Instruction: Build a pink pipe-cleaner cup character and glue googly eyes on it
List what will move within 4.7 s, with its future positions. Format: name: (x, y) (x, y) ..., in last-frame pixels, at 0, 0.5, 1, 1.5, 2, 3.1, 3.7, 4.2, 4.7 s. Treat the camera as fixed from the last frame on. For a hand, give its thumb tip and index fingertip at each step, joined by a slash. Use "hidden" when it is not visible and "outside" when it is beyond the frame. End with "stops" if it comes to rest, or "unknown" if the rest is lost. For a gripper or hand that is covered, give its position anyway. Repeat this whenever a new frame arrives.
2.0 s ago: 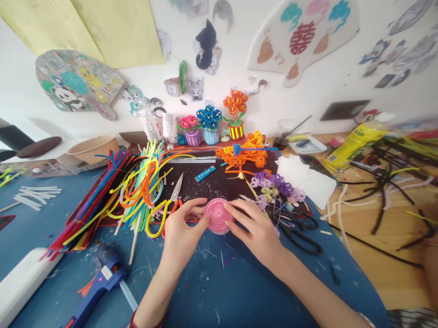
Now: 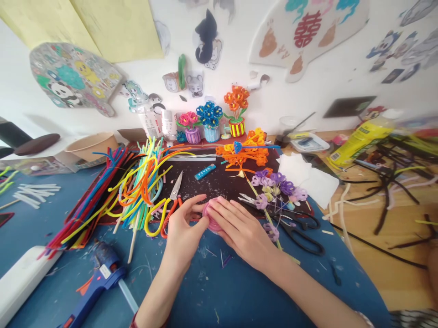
left hand: (212, 214)/(206, 198) (210, 216)/(206, 201) (209, 219)/(207, 205) (207, 217)/(207, 205) (197, 234)/(218, 206) (227, 222)/(216, 196) (231, 217)/(219, 198) (229, 210)/(222, 199) (212, 205)/(214, 194)
right hand: (221, 226)/(208, 210) (222, 229)/(207, 211) (221, 229)/(203, 215) (220, 233)/(206, 212) (213, 235)/(215, 200) (217, 233)/(219, 205) (218, 233)/(218, 206) (217, 233)/(217, 207) (215, 236)/(216, 201)

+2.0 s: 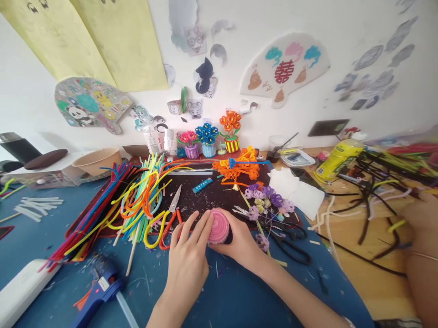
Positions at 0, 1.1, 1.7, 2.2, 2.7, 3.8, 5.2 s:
pink pipe-cleaner cup with spiral base: (218, 227) (217, 229) (214, 229) (215, 232) (216, 231) (208, 220) (209, 220)
left hand: (195, 244)/(214, 218) (222, 232)/(212, 208) (226, 227)/(216, 210) (223, 221)/(218, 211) (208, 216)/(211, 206) (204, 212)/(204, 199) (204, 211)/(205, 200)
right hand: (209, 245)/(212, 211) (213, 244)/(215, 216) (214, 244)/(214, 217) (214, 244)/(214, 219) (211, 245)/(212, 212) (210, 211)/(204, 203) (213, 208)/(204, 205)

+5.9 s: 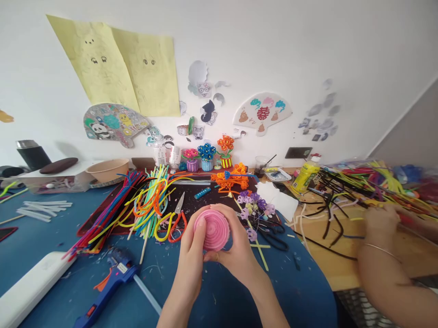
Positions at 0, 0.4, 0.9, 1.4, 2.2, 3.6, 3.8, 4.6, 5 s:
pink pipe-cleaner cup with spiral base: (212, 230) (203, 242) (202, 240) (205, 237) (208, 236) (206, 232) (204, 228) (201, 226) (203, 232)
left hand: (203, 219)/(208, 210) (211, 231)/(198, 216) (209, 233)/(196, 220) (213, 236)/(197, 223) (211, 231)/(201, 216) (209, 224)/(203, 212) (206, 222)/(201, 213) (198, 217)/(198, 213) (202, 220)/(202, 218)
right hand: (200, 256)/(212, 210) (194, 251)/(200, 220) (193, 249)/(198, 223) (199, 250)/(197, 226) (205, 246)/(198, 229) (200, 245)/(198, 220) (205, 240)/(200, 214) (209, 227)/(204, 211) (198, 259)/(197, 217)

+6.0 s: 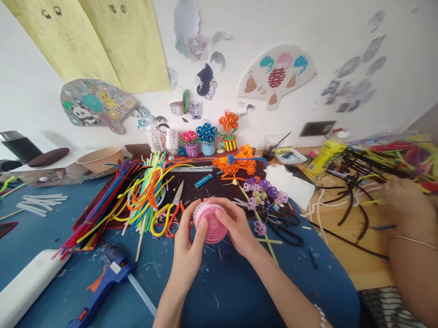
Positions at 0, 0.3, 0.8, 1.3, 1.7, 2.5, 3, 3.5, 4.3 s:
left hand: (204, 217)/(201, 204) (204, 213)/(204, 202) (199, 208)/(202, 201) (212, 213)/(208, 207) (212, 215)/(208, 206) (208, 210)/(208, 205) (206, 211)/(208, 206) (194, 218)/(195, 213) (174, 209)/(174, 218)
right hand: (214, 212)/(208, 204) (212, 209)/(203, 204) (199, 240)/(204, 199) (197, 244)/(204, 204) (197, 243)/(204, 204) (200, 243)/(205, 206) (201, 242)/(205, 205) (204, 236)/(209, 205) (203, 241)/(206, 208)

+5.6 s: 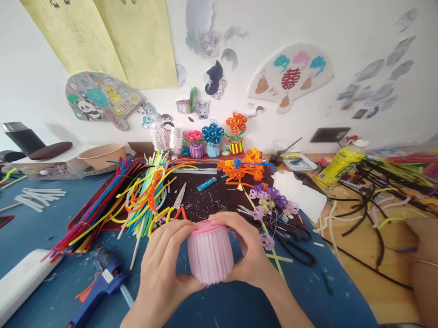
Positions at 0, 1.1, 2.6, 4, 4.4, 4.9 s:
pink pipe-cleaner cup with spiral base: (210, 252) (214, 245) (213, 243) (210, 233) (206, 228) (208, 226)
left hand: (205, 257)/(197, 231) (206, 260)/(203, 225) (204, 258)/(202, 227) (208, 224)/(205, 210) (213, 220)/(203, 206) (218, 223)/(205, 205)
right hand: (209, 285)/(213, 225) (214, 270)/(213, 226) (213, 269)/(215, 220) (222, 237)/(214, 209) (216, 243)/(213, 207) (215, 243)/(214, 206)

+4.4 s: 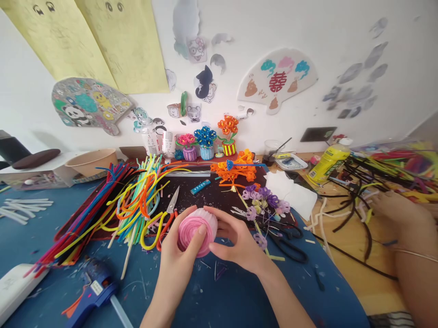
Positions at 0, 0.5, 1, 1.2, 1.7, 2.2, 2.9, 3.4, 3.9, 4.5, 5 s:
pink pipe-cleaner cup with spiral base: (198, 232) (199, 231) (201, 232) (200, 232) (205, 231) (211, 233) (215, 220) (217, 223) (223, 221) (220, 229) (219, 221)
left hand: (204, 224)/(195, 210) (209, 227)/(197, 209) (207, 223)/(198, 210) (208, 224)/(199, 211) (206, 220)/(203, 209) (210, 219)/(212, 210) (212, 210)/(211, 201) (215, 213)/(214, 201) (215, 218)/(218, 201) (215, 222)/(222, 208) (217, 220)/(215, 202)
right hand: (207, 247)/(204, 210) (207, 247)/(206, 210) (208, 242)/(205, 213) (207, 241)/(205, 214) (211, 231)/(212, 218) (215, 224)/(219, 219) (221, 213)/(221, 205) (220, 215)/(220, 206) (228, 210)/(223, 207) (219, 219)/(216, 207) (220, 221)/(225, 206)

